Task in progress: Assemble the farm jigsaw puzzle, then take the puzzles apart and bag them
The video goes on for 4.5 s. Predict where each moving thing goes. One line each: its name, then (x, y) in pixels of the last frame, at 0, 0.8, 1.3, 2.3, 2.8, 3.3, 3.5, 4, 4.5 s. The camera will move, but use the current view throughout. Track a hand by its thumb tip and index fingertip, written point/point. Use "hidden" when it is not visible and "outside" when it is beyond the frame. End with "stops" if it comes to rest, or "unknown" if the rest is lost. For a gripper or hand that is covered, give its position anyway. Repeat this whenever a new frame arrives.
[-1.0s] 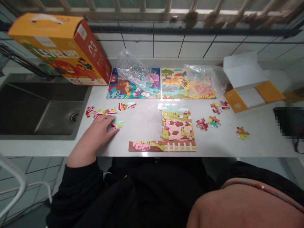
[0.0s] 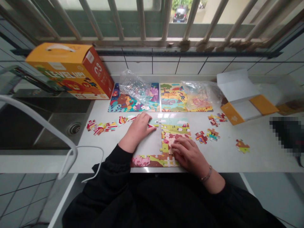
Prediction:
corner puzzle piece with cloud and roof edge: (132, 118) (132, 118) (132, 118) (134, 119) (138, 123) stops
left hand: (155, 127)/(152, 122) (156, 126)/(158, 118) (159, 125)/(159, 119) (134, 122)/(135, 115) (136, 125)/(139, 118) (93, 125)/(86, 124) (95, 125)/(89, 125) (123, 124)/(116, 119) (124, 124)/(119, 121)

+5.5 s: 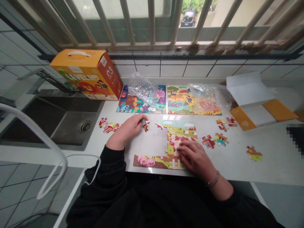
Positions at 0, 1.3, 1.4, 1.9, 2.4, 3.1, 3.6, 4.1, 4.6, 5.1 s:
barn roof peak puzzle piece: (145, 125) (150, 126) (152, 126) (153, 125) (155, 124) (155, 124) stops
left hand: (141, 122)/(147, 122) (151, 131)/(151, 123) (152, 130)/(152, 123) (155, 128)/(156, 121) (156, 126)/(157, 126) (156, 128)/(157, 129) (154, 128)/(155, 122) (141, 125)/(144, 120) (144, 125)/(148, 124) (147, 128)/(150, 124)

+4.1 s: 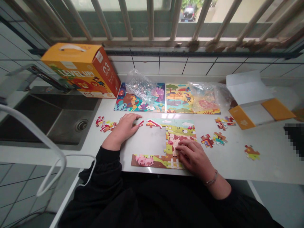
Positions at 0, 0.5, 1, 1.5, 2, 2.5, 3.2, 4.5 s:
red barn window puzzle piece: (100, 121) (100, 121) (100, 121) (100, 121) (100, 121) (100, 121) (101, 122) (140, 130)
left hand: (139, 124)/(142, 119) (142, 124)/(147, 123) (145, 127)/(148, 123) (147, 128)/(149, 123) (148, 127)/(148, 123) (124, 123)/(125, 117) (107, 133)/(104, 126) (139, 128)/(139, 128)
right hand: (180, 153)/(176, 149) (180, 153)/(176, 149) (180, 152)/(176, 149) (205, 150)/(201, 145) (197, 150)/(195, 143) (192, 161)/(189, 154) (191, 163)/(187, 156) (196, 161)/(192, 156)

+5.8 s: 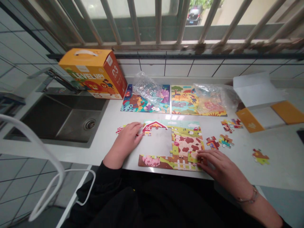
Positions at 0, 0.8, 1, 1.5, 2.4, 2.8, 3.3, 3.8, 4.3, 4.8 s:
barn window puzzle piece with green grass: (120, 130) (127, 131) (134, 133) (158, 132) (162, 134) (162, 134) (165, 133) (167, 133) (168, 131) (165, 131)
left hand: (142, 134)/(143, 127) (125, 135)/(122, 131) (131, 135)/(129, 134) (153, 130)/(155, 127) (158, 137)/(159, 136) (159, 137)/(160, 136) (160, 137)/(161, 135) (165, 137)/(168, 133) (169, 143)/(172, 134) (135, 130)/(135, 122)

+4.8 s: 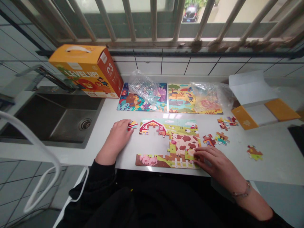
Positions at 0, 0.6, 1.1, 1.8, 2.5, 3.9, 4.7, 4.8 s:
red and white striped puzzle piece: (133, 125) (126, 126) (154, 134) (157, 132) (155, 129) (158, 130) stops
left hand: (132, 129)/(132, 121) (128, 126)/(126, 125) (154, 135)/(147, 137) (157, 137)/(159, 135) (153, 134)/(157, 131) (146, 136)/(145, 125) (149, 137)/(150, 130) (149, 137)/(150, 130)
right hand: (197, 160)/(194, 157) (197, 160)/(194, 156) (196, 160)/(194, 157) (196, 160)/(194, 157) (196, 161)/(194, 157) (197, 160)/(194, 152) (205, 159)/(203, 146) (204, 159)/(202, 146)

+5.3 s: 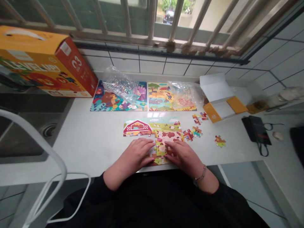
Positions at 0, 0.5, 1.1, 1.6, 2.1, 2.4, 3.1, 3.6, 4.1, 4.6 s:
red, purple and orange puzzle piece: (204, 116) (204, 116) (207, 122) (207, 123) (208, 123) (203, 124) (149, 147) (129, 140) stops
left hand: (154, 158)/(157, 145) (152, 154)/(153, 148) (150, 152)/(151, 151) (150, 153)/(150, 152) (150, 152)/(151, 152) (150, 152)/(151, 152) (148, 156)/(148, 139) (128, 145)/(130, 138) (128, 146)/(131, 140) (130, 146)/(132, 141)
right hand: (167, 155)/(164, 144) (193, 133)/(192, 129) (204, 124)/(206, 122) (208, 128)/(211, 122) (208, 128)/(209, 125) (206, 128)/(210, 127) (155, 155)/(157, 153) (160, 153)/(159, 149) (166, 152)/(163, 150) (178, 143)/(176, 142)

